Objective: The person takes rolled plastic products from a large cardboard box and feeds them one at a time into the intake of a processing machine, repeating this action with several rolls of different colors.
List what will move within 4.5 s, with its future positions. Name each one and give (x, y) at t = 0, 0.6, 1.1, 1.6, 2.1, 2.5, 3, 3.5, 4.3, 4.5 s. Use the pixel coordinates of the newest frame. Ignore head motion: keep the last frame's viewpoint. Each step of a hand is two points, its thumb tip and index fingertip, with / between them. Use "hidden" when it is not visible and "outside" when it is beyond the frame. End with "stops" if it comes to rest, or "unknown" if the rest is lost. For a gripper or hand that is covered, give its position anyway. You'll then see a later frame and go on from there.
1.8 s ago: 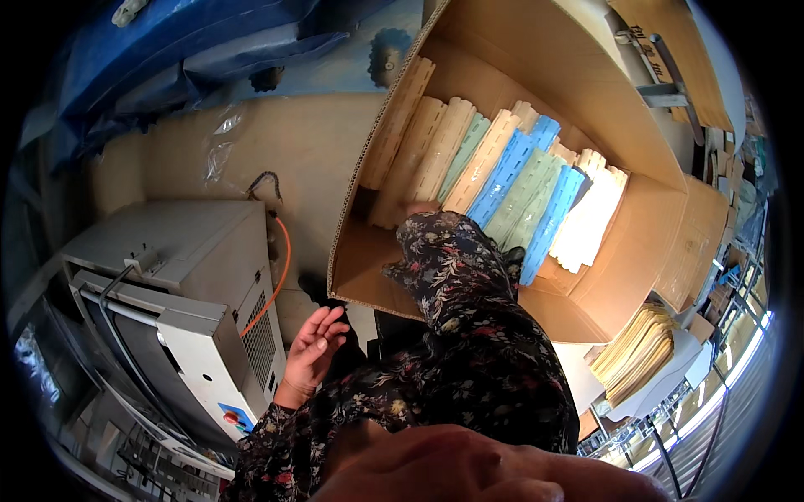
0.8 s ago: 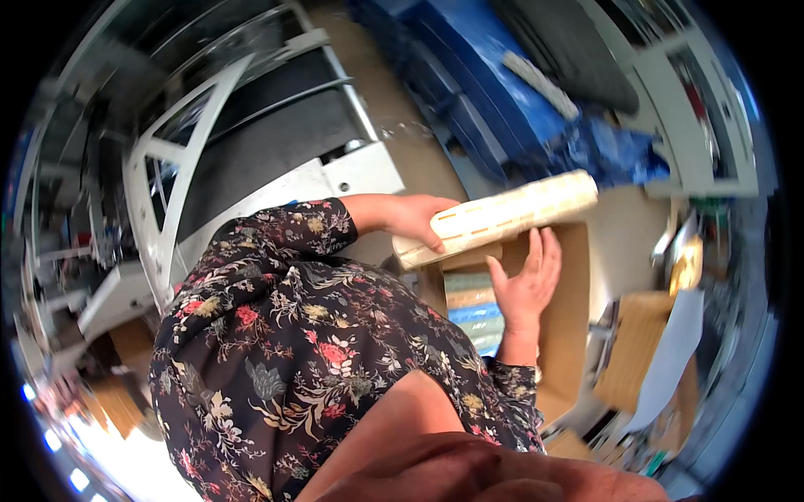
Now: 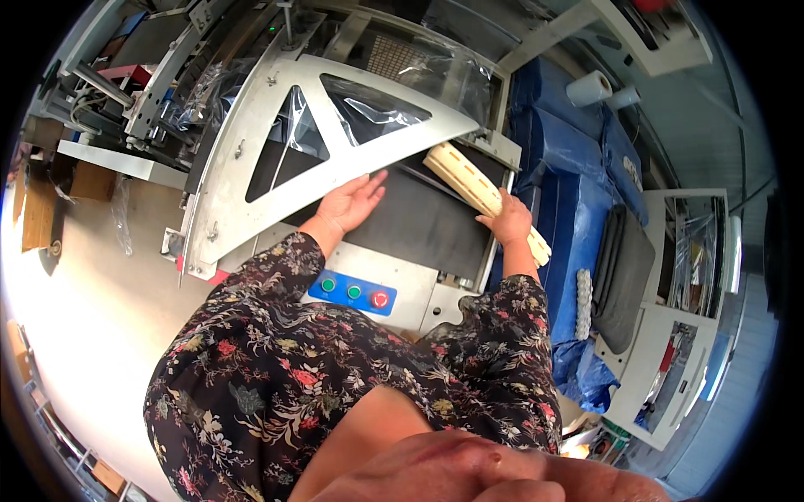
cream rolled plastic mat: (485, 201) (420, 144) (410, 151) (410, 151) (410, 151) hidden hidden hidden hidden hidden
cream rolled plastic mat: (377, 303) (377, 303) (377, 303) (377, 303) (377, 303) (377, 303) (377, 303) (402, 310) (532, 277) (532, 242)
left hand: (365, 176)/(368, 164) (393, 183)/(398, 174) (409, 199)/(414, 189) (408, 197)/(414, 187) (404, 200)/(409, 187) (414, 249)/(434, 237) (392, 330)/(399, 321) (385, 340)/(394, 328) (495, 324)/(512, 286) (505, 261)/(505, 224)
right hand: (482, 217)/(503, 188) (459, 192)/(485, 162) (451, 209)/(486, 189) (435, 214)/(461, 192) (418, 235)/(444, 210) (484, 300)/(507, 304) (399, 315)/(390, 320) (419, 309)/(414, 321) (568, 299)/(587, 296) (579, 249)/(582, 232)

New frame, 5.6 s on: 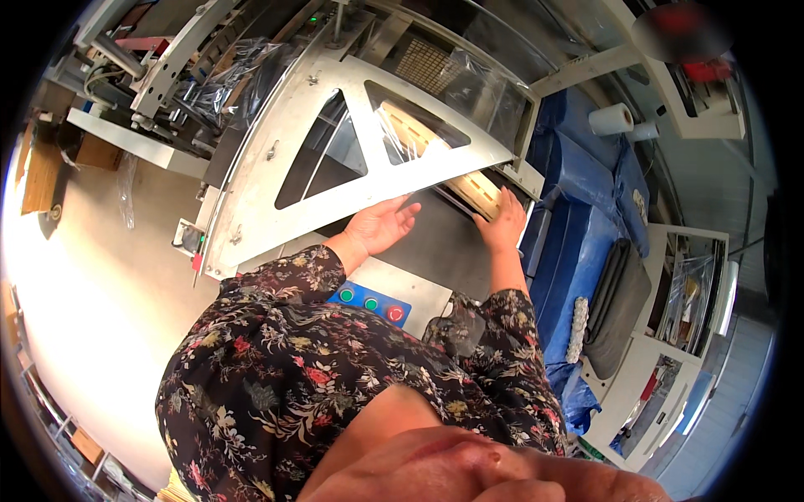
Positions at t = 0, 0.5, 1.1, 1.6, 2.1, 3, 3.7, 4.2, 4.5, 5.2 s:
cream rolled plastic mat: (446, 163) (424, 150) (424, 150) (424, 150) hidden hidden hidden hidden hidden hidden
cream rolled plastic mat: hidden hidden hidden hidden hidden hidden (520, 331) (519, 220) (545, 140) (417, 85)
left hand: (400, 201)/(406, 189) (411, 198)/(417, 190) (411, 191)/(419, 183) (421, 203)/(425, 188) (413, 233)/(437, 227) (338, 331)/(363, 316) (483, 364)/(507, 335) (490, 216)/(491, 174) (376, 107)/(372, 89) (374, 130)/(382, 117)
right hand: (478, 217)/(504, 189) (468, 237)/(499, 219) (455, 245)/(486, 231) (427, 255)/(459, 237) (473, 300)/(502, 305) (411, 265)/(409, 272) (427, 369)/(450, 348) (555, 230)/(557, 197) (562, 174)/(570, 141) (461, 125)/(475, 76)

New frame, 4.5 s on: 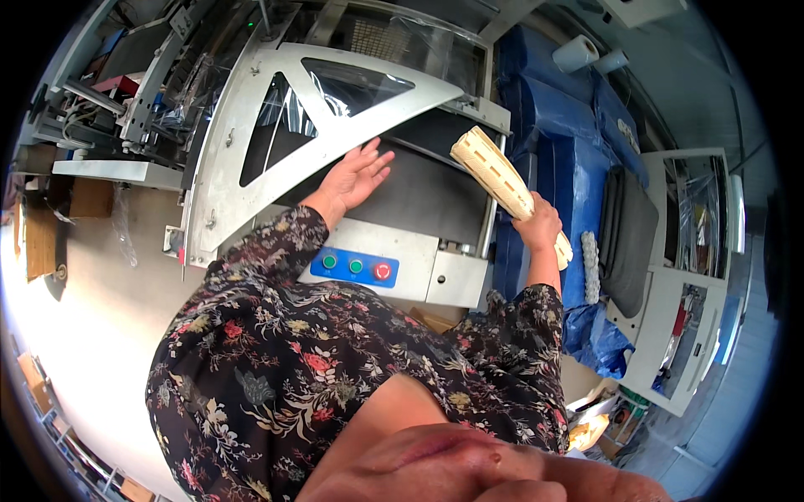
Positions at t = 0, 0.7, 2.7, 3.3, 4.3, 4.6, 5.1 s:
cream rolled plastic mat: (509, 191) (412, 136) hidden hidden hidden hidden hidden
green rolled plastic mat: (424, 351) (424, 351) (424, 351) (424, 351) (512, 298) (591, 264) (620, 174)
left hand: (373, 152)/(375, 137) (368, 168)/(376, 160) (386, 202)/(394, 187) (442, 291)/(449, 284) (484, 289)/(479, 278) (559, 276)/(555, 261) (586, 180)/(561, 126)
right hand: (519, 219)/(531, 193) (440, 172)/(458, 134) (411, 223)/(437, 202) (455, 313)/(452, 319) (484, 314)/(472, 311) (518, 342)/(505, 323) (562, 197)/(587, 137)

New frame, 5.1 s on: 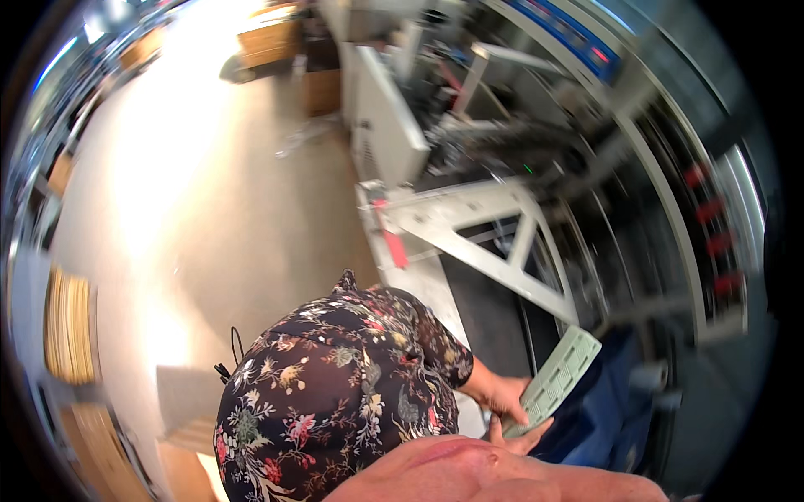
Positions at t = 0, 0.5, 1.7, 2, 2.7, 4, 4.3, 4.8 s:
green rolled plastic mat: (550, 383) (551, 456) (546, 415) (542, 424) (550, 406) (581, 344) stops
left hand: (526, 423)/(550, 395) (504, 419)/(495, 417) (518, 352)/(520, 355) (530, 376)/(531, 376) (545, 393)/(546, 396) (547, 246)/(530, 252) (523, 237)/(516, 241) (518, 223)/(513, 230)
right hand: (503, 421)/(555, 416) (498, 499)/(534, 495) (516, 438)/(545, 426) (508, 460)/(539, 446) (509, 436)/(541, 426) (546, 420)/(534, 404) (541, 413)/(528, 397) (532, 409)/(519, 393)

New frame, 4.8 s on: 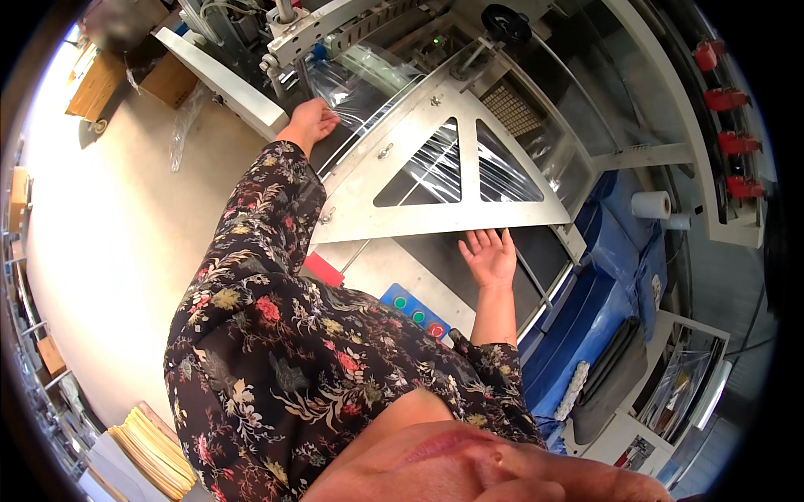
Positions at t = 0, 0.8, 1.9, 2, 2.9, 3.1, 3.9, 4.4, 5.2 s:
cream rolled plastic mat: hidden hidden (418, 347) (426, 352) (549, 268) (588, 195) (519, 147) (279, 32) (279, 32)
left hand: (329, 100)/(332, 108) (398, 128)/(398, 107) (347, 290)/(352, 279) (370, 306)/(378, 299) (518, 274)/(525, 260) (478, 94)/(480, 73) (270, 72)/(280, 81) (279, 83)/(289, 87) (283, 81)/(290, 85)
right hand: (506, 230)/(483, 220) (481, 317)/(477, 305) (418, 332)/(409, 338) (427, 347)/(422, 345) (559, 296)/(587, 258) (588, 239)/(606, 206) (540, 185)/(552, 143) (546, 225)/(575, 197) (520, 230)/(548, 204)

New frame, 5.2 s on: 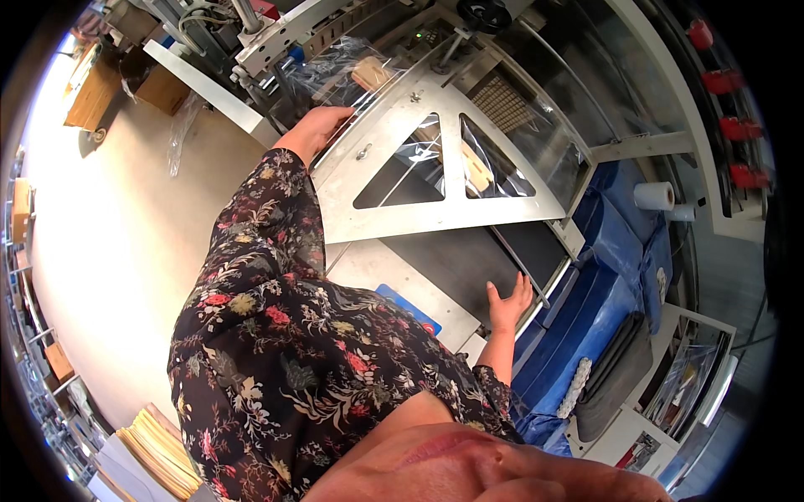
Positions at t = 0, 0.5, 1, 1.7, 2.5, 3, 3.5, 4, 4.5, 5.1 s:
green rolled plastic mat: (370, 398) (370, 398) (370, 398) (370, 398) (395, 317) (452, 322) (556, 279) (328, 214) (211, 260) (182, 210)
green rolled plastic mat: (356, 404) (356, 404) (356, 404) (356, 404) (373, 327) (454, 348) (540, 239) (416, 191) (339, 244) (319, 255)
blue rolled plastic mat: (347, 412) (347, 412) (347, 412) (347, 412) (366, 350) (446, 314) (497, 383) (568, 384) (611, 227) (616, 275)
left hand: (350, 110)/(354, 115) (356, 106)/(360, 112) (335, 100)/(331, 107) (423, 308)/(436, 304) (392, 327)/(402, 317) (472, 333)/(458, 343) (546, 243)/(523, 294) (532, 204)/(522, 275) (488, 353)/(535, 316) (530, 348)/(543, 316)
right hand: (488, 287)/(519, 274) (459, 284)/(487, 267) (442, 304)/(469, 289) (381, 351)/(386, 361) (364, 346)/(364, 353) (412, 334)/(435, 341) (445, 389)/(493, 364) (544, 400)/(571, 371) (543, 402)/(656, 320) (641, 271)/(635, 252)

